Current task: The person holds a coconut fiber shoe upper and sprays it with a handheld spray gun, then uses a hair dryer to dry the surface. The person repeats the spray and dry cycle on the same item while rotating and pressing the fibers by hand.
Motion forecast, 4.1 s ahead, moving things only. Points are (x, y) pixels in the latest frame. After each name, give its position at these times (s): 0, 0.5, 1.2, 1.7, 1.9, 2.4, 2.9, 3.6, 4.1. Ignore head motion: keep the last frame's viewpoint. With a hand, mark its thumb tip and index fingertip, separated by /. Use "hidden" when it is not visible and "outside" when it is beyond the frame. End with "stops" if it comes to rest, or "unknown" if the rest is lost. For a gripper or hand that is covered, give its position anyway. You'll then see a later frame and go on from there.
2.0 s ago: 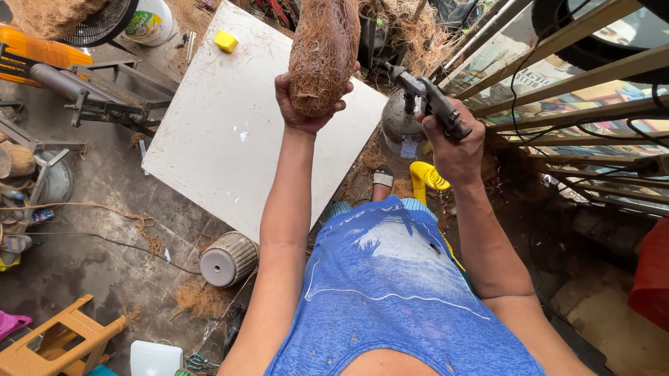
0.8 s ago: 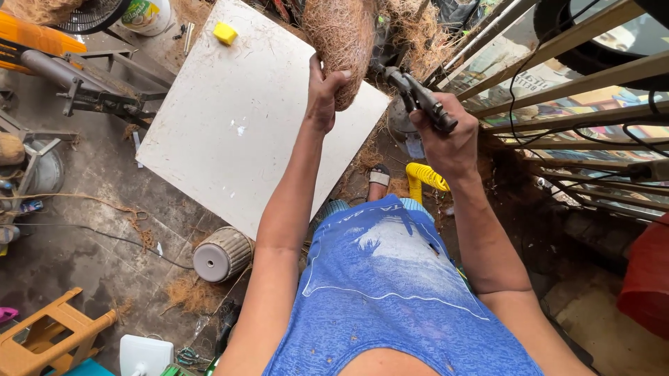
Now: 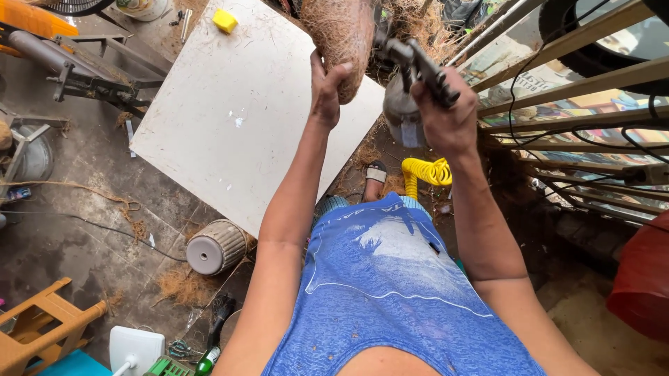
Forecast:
brown coconut fiber shoe upper: (340, 31) (337, 32) (339, 37) (341, 44) (346, 47) (358, 51) (360, 59) (364, 58) (359, 62)
metal spray gun with canister: (412, 79) (402, 116) (401, 123) (406, 107) (411, 100) (427, 74) (440, 65) (450, 60) (451, 59)
left hand: (350, 68)/(331, 41) (327, 50)/(340, 44) (320, 61)/(348, 49) (326, 66)/(342, 51) (333, 71)/(349, 56) (345, 89)/(344, 62) (332, 106)/(345, 74) (335, 119)/(334, 78) (318, 120)/(339, 85)
right hand: (415, 84)/(421, 88) (404, 127)/(409, 115) (405, 130)/(408, 114) (411, 115)/(416, 112) (414, 108)/(421, 108) (432, 79)/(438, 87) (451, 68)/(455, 69) (462, 59)/(459, 65) (473, 57)/(473, 58)

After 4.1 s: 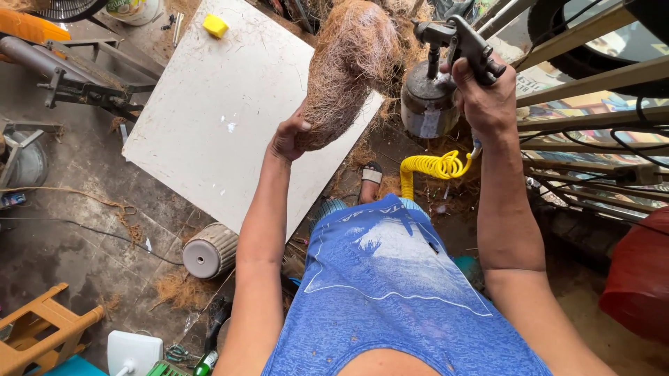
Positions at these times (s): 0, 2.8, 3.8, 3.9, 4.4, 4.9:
brown coconut fiber shoe upper: (347, 69) (307, 99) (229, 151) (225, 154) (228, 157) (230, 160)
black hair dryer: hidden hidden (300, 171) (298, 179) (292, 187) (295, 191)
left hand: (307, 127)/(328, 91) (299, 171)/(300, 126) (248, 198)/(239, 176) (245, 200)/(235, 179) (247, 203)/(237, 183) (247, 204)/(237, 184)
right hand: (458, 65)/(459, 65) (626, 89)/(606, 91) (325, 226)/(329, 197) (323, 233)/(327, 205) (324, 236)/(323, 211) (326, 237)/(324, 214)

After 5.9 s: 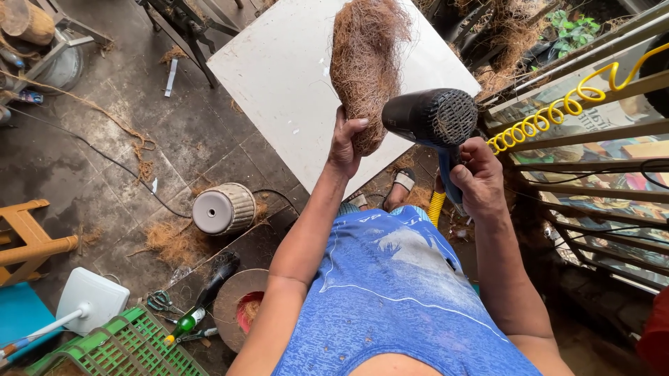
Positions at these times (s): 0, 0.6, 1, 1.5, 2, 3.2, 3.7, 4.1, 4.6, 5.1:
brown coconut fiber shoe upper: (367, 71) (378, 75) (376, 76) (377, 76) (387, 80) (395, 83) (396, 82) (396, 84) (374, 74) (356, 65)
black hair dryer: (434, 122) (456, 118) (459, 119) (447, 129) (506, 72) (502, 59) (534, 44) (529, 49) (459, 83) (443, 108)
left hand: (366, 119)/(357, 103) (360, 119)/(373, 103) (360, 118)/(376, 103) (361, 116)/(375, 101) (376, 134)/(371, 107) (381, 145)/(364, 104) (380, 148)/(362, 106) (372, 146)/(377, 107) (357, 129)/(367, 99) (340, 111)/(359, 90)
right hand: (458, 167)/(454, 155) (475, 168)/(466, 153) (481, 169)/(471, 152) (473, 172)/(466, 157) (518, 135)/(504, 119) (519, 114)/(515, 105) (543, 96)/(533, 96) (540, 99)/(526, 100) (489, 130)/(473, 122) (478, 151)/(460, 139)

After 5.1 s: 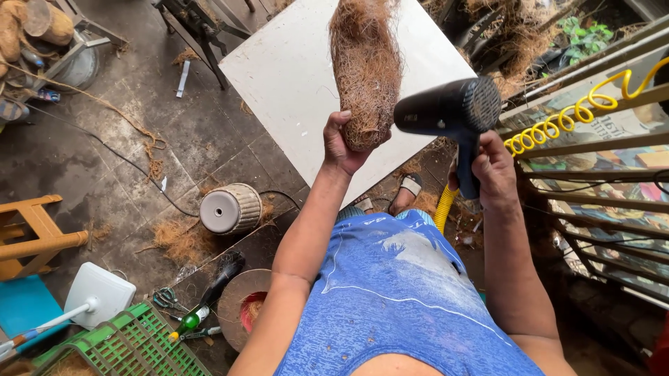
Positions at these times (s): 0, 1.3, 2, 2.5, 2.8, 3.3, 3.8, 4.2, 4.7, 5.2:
brown coconut fiber shoe upper: (366, 69) (367, 67) (388, 81) (388, 79) (392, 79) (377, 72) (371, 72) (386, 81) (389, 81) (468, 73)
black hair dryer: (452, 113) (466, 107) (534, 20) (512, 22) (532, 15) (456, 89) (461, 84) (481, 30) (539, 28) outside
left hand: (349, 114)/(368, 93) (346, 113)/(370, 92) (353, 137)/(387, 116) (356, 146)/(370, 99) (359, 148)/(368, 102) (366, 130)/(366, 92) (371, 130)/(358, 100) (380, 145)/(368, 111) (380, 144)/(370, 110) (435, 139)/(438, 98)
right hand: (485, 157)/(468, 144) (498, 152)/(481, 142) (561, 69)/(530, 65) (542, 80)/(525, 71) (556, 68)/(537, 64) (494, 140)/(483, 126) (491, 140)/(477, 124) (506, 79)/(501, 68) (550, 73)/(547, 65) outside

